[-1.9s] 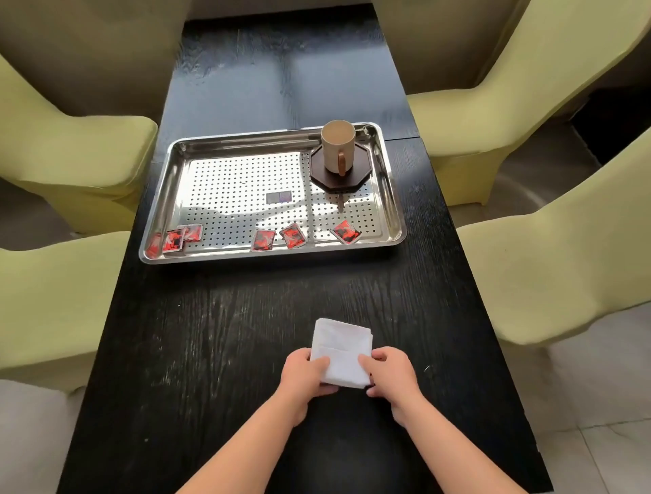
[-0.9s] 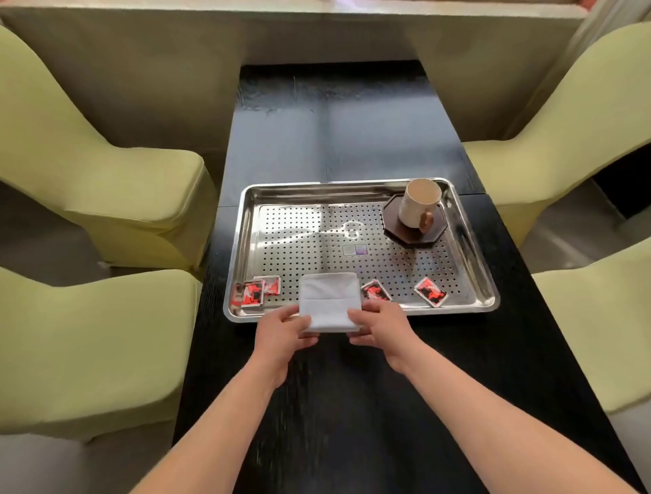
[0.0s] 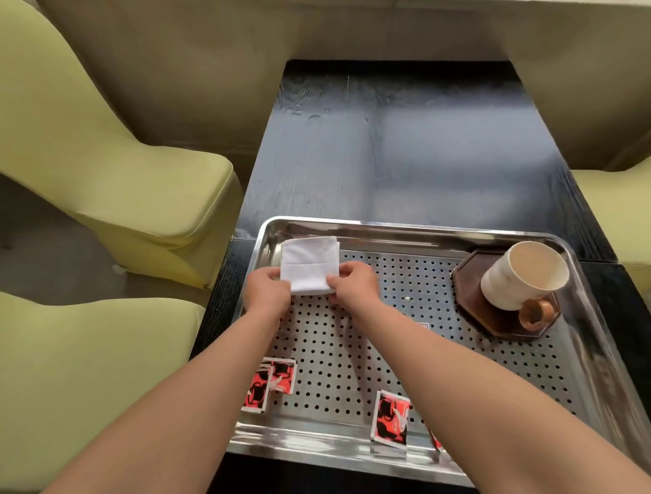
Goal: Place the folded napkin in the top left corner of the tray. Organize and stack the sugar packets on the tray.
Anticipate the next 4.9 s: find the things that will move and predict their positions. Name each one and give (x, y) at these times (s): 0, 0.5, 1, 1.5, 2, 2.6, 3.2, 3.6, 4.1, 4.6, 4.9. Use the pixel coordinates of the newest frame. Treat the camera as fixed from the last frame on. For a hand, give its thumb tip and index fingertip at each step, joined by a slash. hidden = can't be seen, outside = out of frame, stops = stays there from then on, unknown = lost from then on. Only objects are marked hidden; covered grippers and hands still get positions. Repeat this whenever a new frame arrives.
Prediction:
folded white napkin: (309, 265) (264, 452) stops
perforated steel tray: (427, 341) (427, 341) (427, 341) (416, 340) (417, 376) (419, 460) outside outside outside stops
red and black sugar packet: (256, 388) (256, 388) (256, 388) (256, 388) (256, 388) (256, 388) (256, 388) (256, 388) outside outside outside
red and black sugar packet: (281, 375) (281, 375) (281, 375) (281, 375) (281, 375) (281, 375) (281, 375) (281, 375) outside outside outside
red and black sugar packet: (532, 434) (532, 434) (532, 434) (532, 434) (532, 434) (532, 434) (532, 434) (532, 434) outside outside outside
left hand: (284, 282)/(286, 271) (273, 315)/(275, 290) (267, 391)/(237, 342) (247, 400)/(232, 393) (230, 464)/(217, 452) outside outside outside outside outside outside
right hand: (328, 277)/(330, 277) (363, 302)/(363, 293) (608, 451)/(625, 418) (626, 474)/(630, 417) outside outside outside outside outside outside outside

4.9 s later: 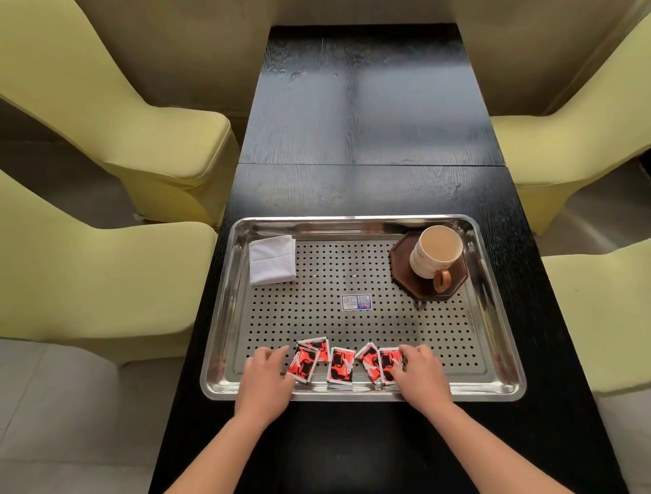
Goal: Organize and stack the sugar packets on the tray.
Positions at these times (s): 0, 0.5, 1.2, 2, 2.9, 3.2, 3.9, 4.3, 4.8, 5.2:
folded white napkin: (273, 260) (273, 260) (273, 260) (273, 260) (273, 260) (273, 260) (270, 256) (264, 251) stops
red and black sugar packet: (302, 364) (325, 363) (334, 362) (332, 364) hidden hidden hidden hidden hidden hidden
red and black sugar packet: (370, 363) (363, 365) (362, 365) (349, 363) hidden hidden hidden hidden hidden hidden
red and black sugar packet: (391, 365) (378, 362) (379, 360) (365, 365) hidden hidden hidden hidden hidden hidden
left hand: (288, 370)/(285, 341) (312, 373)/(309, 346) (319, 375)/(319, 341) (325, 382)/(324, 345) (305, 355)/(303, 325) (298, 336)/(290, 304) (267, 283)/(264, 278) (264, 280)/(271, 273) (271, 279)/(267, 263) (268, 279)/(270, 268)
right hand: (393, 362)/(399, 343) (385, 360)/(385, 346) (380, 360)/(380, 341) (372, 359)/(367, 338) (361, 337)/(359, 320) (345, 321)/(342, 307) (295, 260)/(304, 253) (281, 269)/(282, 263) (282, 253)/(280, 244) (283, 261)/(282, 247)

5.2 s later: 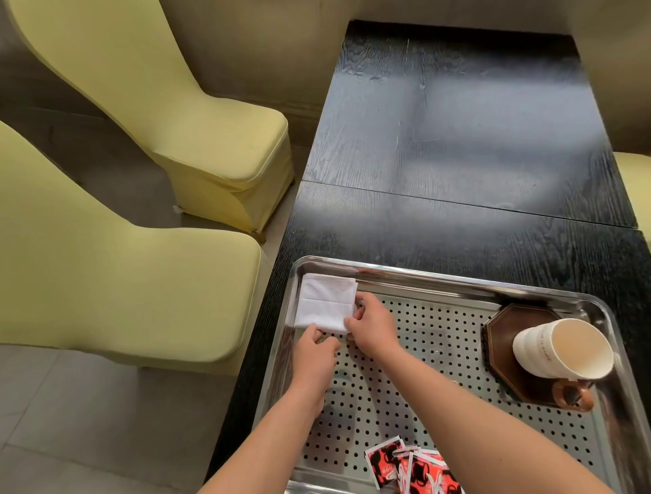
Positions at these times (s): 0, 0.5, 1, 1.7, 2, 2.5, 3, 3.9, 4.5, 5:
beige mug with brown handle: (563, 350) (563, 350) (563, 350) (563, 350) (563, 350) (563, 350) (563, 350) (563, 350) (563, 341) (575, 344)
octagonal wooden saucer: (537, 356) (537, 356) (537, 356) (537, 356) (537, 356) (537, 356) (537, 359) (543, 359) (553, 361) (557, 362)
left hand: (336, 347)/(340, 336) (327, 340)/(311, 313) (333, 356)/(320, 319) (334, 356)/(324, 320) (369, 377)/(359, 335) (450, 405)/(436, 361) (509, 382)/(480, 340) (528, 394)/(532, 376) (533, 396)/(538, 377) (538, 396)/(549, 372)
right hand: (350, 319)/(349, 299) (351, 308)/(355, 286) (341, 303)/(348, 281) (371, 312)/(372, 295) (425, 352)/(424, 334) (551, 426)/(546, 418) (585, 403)/(592, 372) (590, 413)/(592, 379) (579, 377)/(587, 407) (586, 379)/(594, 413)

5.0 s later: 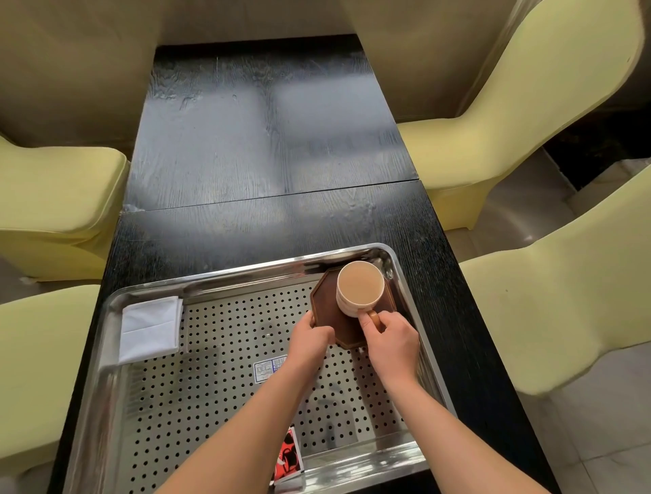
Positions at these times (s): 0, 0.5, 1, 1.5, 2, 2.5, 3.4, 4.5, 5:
left hand: (332, 342)/(336, 319) (328, 343)/(328, 320) (325, 353)/(327, 340) (324, 352)/(327, 335) (318, 350)/(302, 319) (181, 459)/(189, 424) (215, 460)/(223, 446) (216, 471)/(211, 433) (247, 465)/(246, 417)
right hand: (363, 314)/(372, 339) (375, 316)/(378, 327) (381, 343)/(388, 324) (378, 345)/(382, 320) (375, 348)/(381, 323) (340, 410)/(334, 390) (282, 440)/(290, 420) (269, 452)/(279, 415) (276, 447)/(284, 415)

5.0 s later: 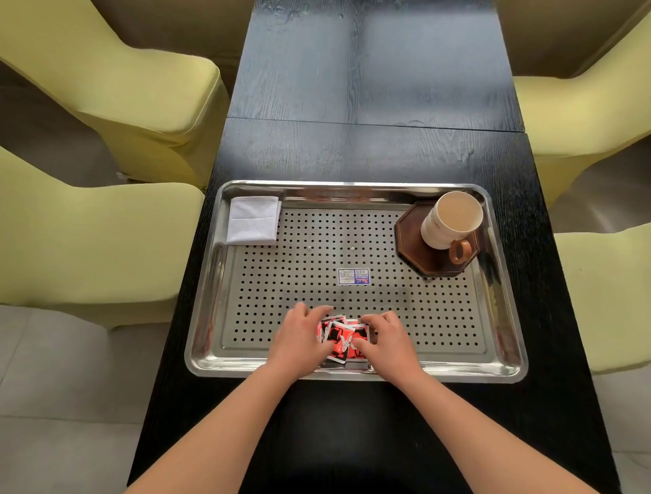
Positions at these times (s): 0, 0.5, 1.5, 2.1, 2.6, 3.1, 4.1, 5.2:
left hand: (331, 341)/(331, 306) (319, 328)/(322, 324) (311, 330)/(308, 309) (313, 347)/(310, 311) (314, 354)/(311, 314) (308, 345)/(307, 314) (334, 351)/(326, 306) (330, 351)/(324, 313)
right hand: (352, 337)/(360, 315) (352, 336)/(358, 317) (353, 338)/(361, 326) (342, 334)/(338, 306) (331, 335)/(333, 319) (351, 325)/(344, 314) (352, 333)/(347, 320) (355, 327)/(350, 319)

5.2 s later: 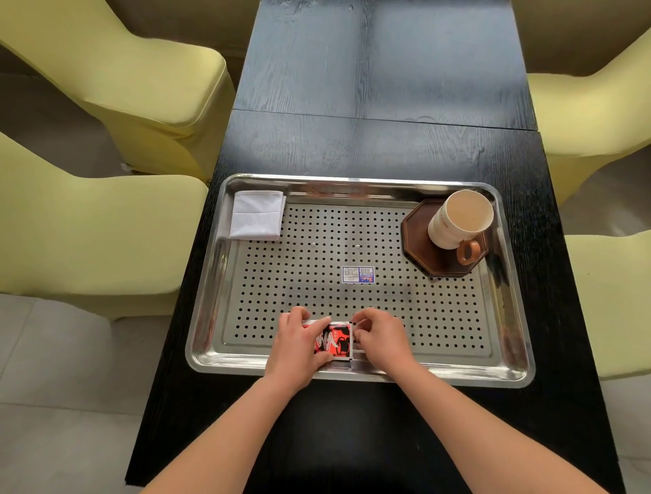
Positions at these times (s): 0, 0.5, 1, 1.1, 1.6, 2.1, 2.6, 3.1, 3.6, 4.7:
left hand: (332, 350)/(327, 311) (298, 333)/(304, 311) (302, 335)/(308, 312) (303, 336)/(308, 315) (320, 350)/(310, 314) (295, 340)/(294, 316) (295, 344)/(305, 347) (298, 341)/(299, 319) (298, 342)/(300, 329) (299, 343)/(306, 346)
right hand: (358, 327)/(353, 318) (350, 325)/(350, 319) (338, 331)/(338, 315) (339, 334)/(339, 319) (341, 333)/(342, 316) (349, 330)/(352, 319) (358, 337)/(355, 326) (357, 339)/(356, 324) (354, 341)/(351, 335) (353, 336)/(347, 329)

